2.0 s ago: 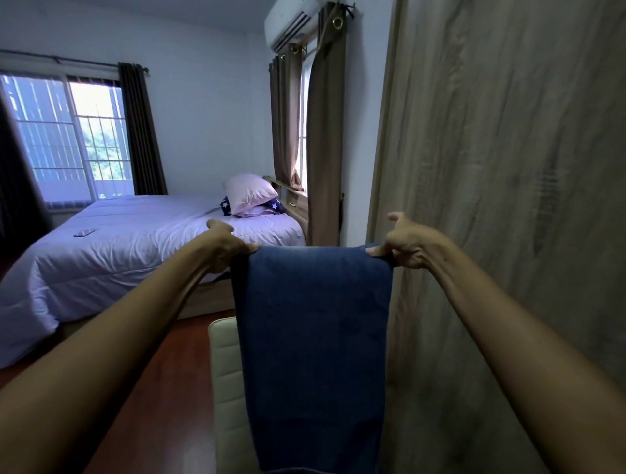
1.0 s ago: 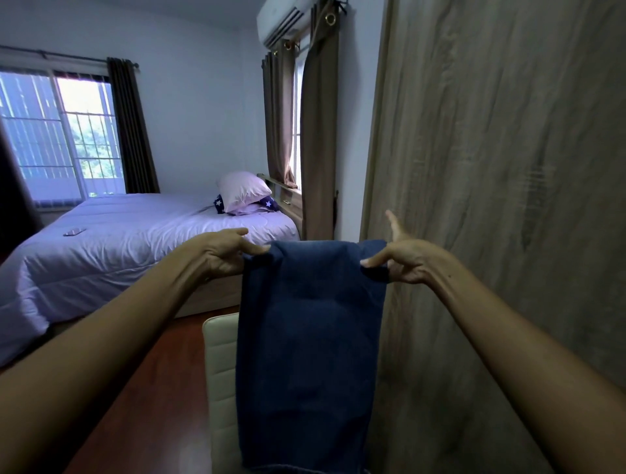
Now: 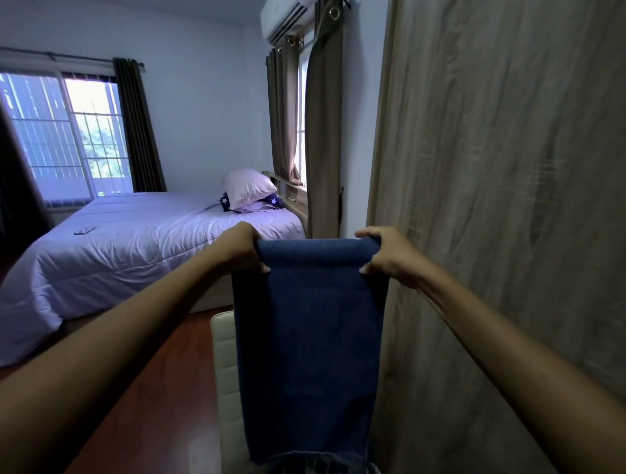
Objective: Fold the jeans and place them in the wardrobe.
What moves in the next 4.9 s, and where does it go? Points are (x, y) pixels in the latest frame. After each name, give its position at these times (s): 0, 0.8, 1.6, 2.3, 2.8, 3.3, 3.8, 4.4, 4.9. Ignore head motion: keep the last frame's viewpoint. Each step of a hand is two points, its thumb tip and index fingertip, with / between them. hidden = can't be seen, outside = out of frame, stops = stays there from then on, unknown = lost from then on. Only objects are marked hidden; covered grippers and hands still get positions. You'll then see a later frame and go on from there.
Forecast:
blue denim jeans: (308, 347) (313, 358) outside outside outside outside outside outside outside
left hand: (266, 272)/(255, 259) (267, 263)/(254, 257) outside (283, 462)/(275, 461) (286, 473)/(270, 473) outside outside outside outside
right hand: (360, 272)/(355, 234) (365, 262)/(376, 256) outside (356, 455)/(367, 435) (350, 462)/(359, 448) outside outside outside outside

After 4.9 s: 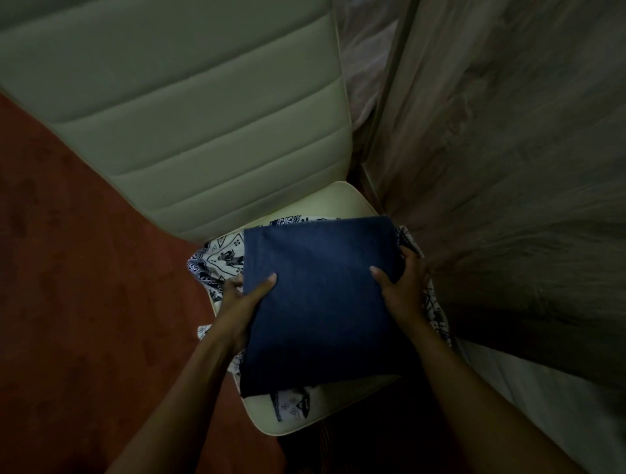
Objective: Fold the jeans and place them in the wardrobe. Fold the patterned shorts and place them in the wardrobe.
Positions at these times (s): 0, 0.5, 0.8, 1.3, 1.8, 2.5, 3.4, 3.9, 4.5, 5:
blue denim jeans: (323, 303) (334, 307) (343, 330) outside outside (550, 399) (527, 365) (527, 362) (547, 380) (547, 380)
left hand: (279, 277)/(267, 281) (305, 273)/(313, 279) (325, 324)/(326, 301) outside/(388, 453) outside (546, 353)/(543, 331) (521, 358)/(530, 337) (511, 353)/(518, 334) (535, 407)/(547, 409) (400, 310)/(418, 300)
right hand: (366, 265)/(394, 245) (376, 265)/(398, 246) (395, 278)/(405, 262) outside/(459, 466) outside (590, 435)/(578, 422) (530, 375)/(537, 368) (537, 378)/(549, 373) (519, 432)/(509, 423) (456, 358)/(451, 340)

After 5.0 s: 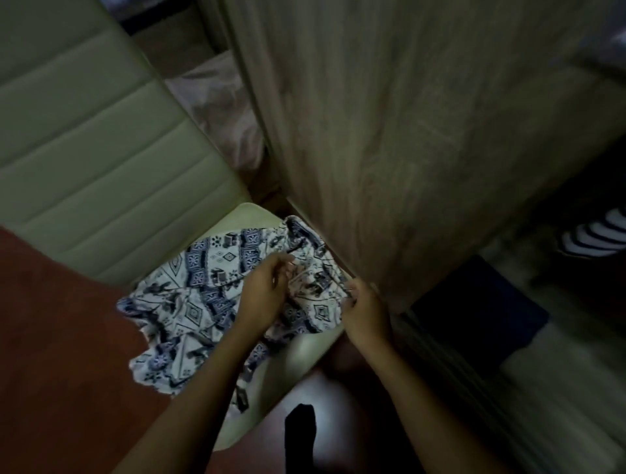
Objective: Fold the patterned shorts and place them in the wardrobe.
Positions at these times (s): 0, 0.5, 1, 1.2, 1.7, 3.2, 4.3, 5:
elephant-patterned shorts: (230, 298) (250, 308) (230, 287) (206, 254) outside hidden outside hidden
left hand: (276, 265)/(289, 254) (286, 249)/(289, 234) (228, 194)/(210, 189) (158, 153)/(122, 135) outside unknown
right hand: (345, 297)/(340, 285) (318, 290)/(335, 287) (314, 235)/(323, 233) (291, 171)/(302, 166) outside unknown

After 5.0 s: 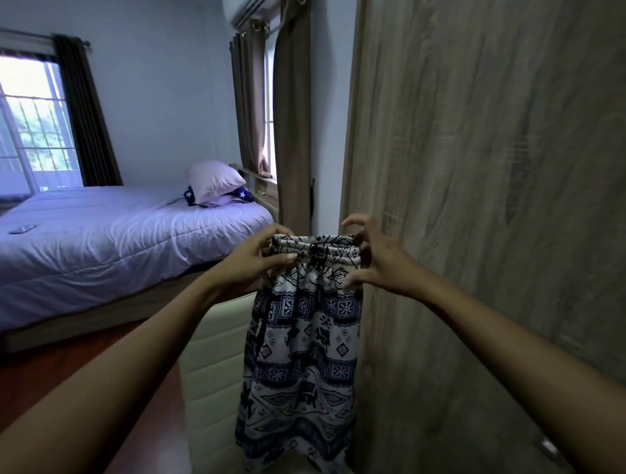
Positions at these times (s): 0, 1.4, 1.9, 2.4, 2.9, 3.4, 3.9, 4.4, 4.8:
elephant-patterned shorts: (305, 352) (314, 371) (321, 388) outside outside outside outside outside outside
left hand: (294, 261)/(295, 248) (282, 293)/(281, 255) (294, 384)/(294, 362) outside outside outside outside outside outside
right hand: (341, 282)/(344, 229) (338, 282)/(333, 254) (358, 382)/(350, 358) outside outside outside outside outside outside

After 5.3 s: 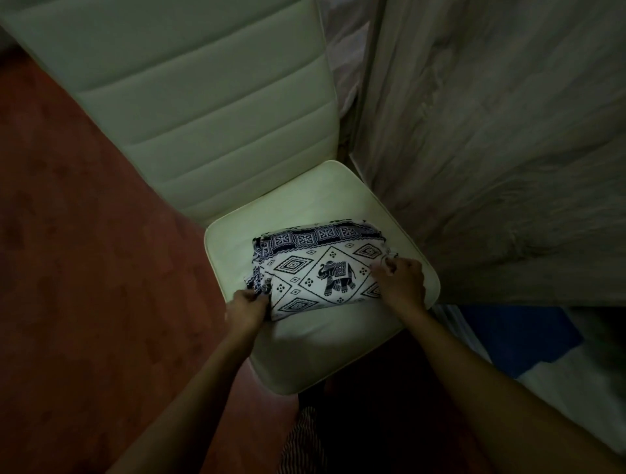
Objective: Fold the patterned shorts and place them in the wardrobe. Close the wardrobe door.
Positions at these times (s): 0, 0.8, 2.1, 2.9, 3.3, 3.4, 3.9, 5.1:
elephant-patterned shorts: (319, 269) (328, 275) (549, 342) (530, 320) stops
wooden sliding wardrobe door: (499, 147) (499, 147) (499, 147) (499, 147) (499, 147) (499, 147) (499, 147) outside
left hand: (268, 292)/(261, 298) (284, 260)/(285, 257) (541, 298)/(538, 287) (523, 302)/(529, 287) (521, 303)/(520, 288) (527, 305)/(527, 295) outside unknown
right hand: (372, 262)/(388, 261) (361, 284)/(370, 268) (568, 364)/(577, 362) (542, 337)/(560, 334) (541, 349)/(557, 346) (546, 359)/(561, 354) outside unknown

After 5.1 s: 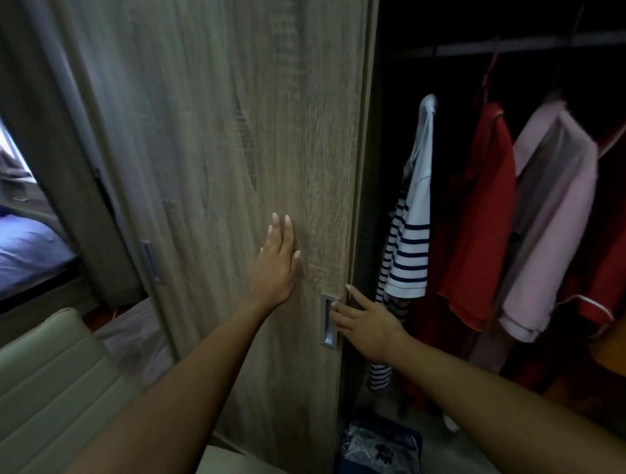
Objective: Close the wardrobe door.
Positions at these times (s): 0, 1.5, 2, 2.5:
wooden sliding wardrobe door: (240, 225) (366, 228) (422, 240) (468, 249)
left hand: (298, 250)/(282, 217) (481, 314)/(477, 262) (571, 346)/(579, 285) outside
right hand: (355, 337)/(332, 317) (560, 431)/(554, 405) outside outside

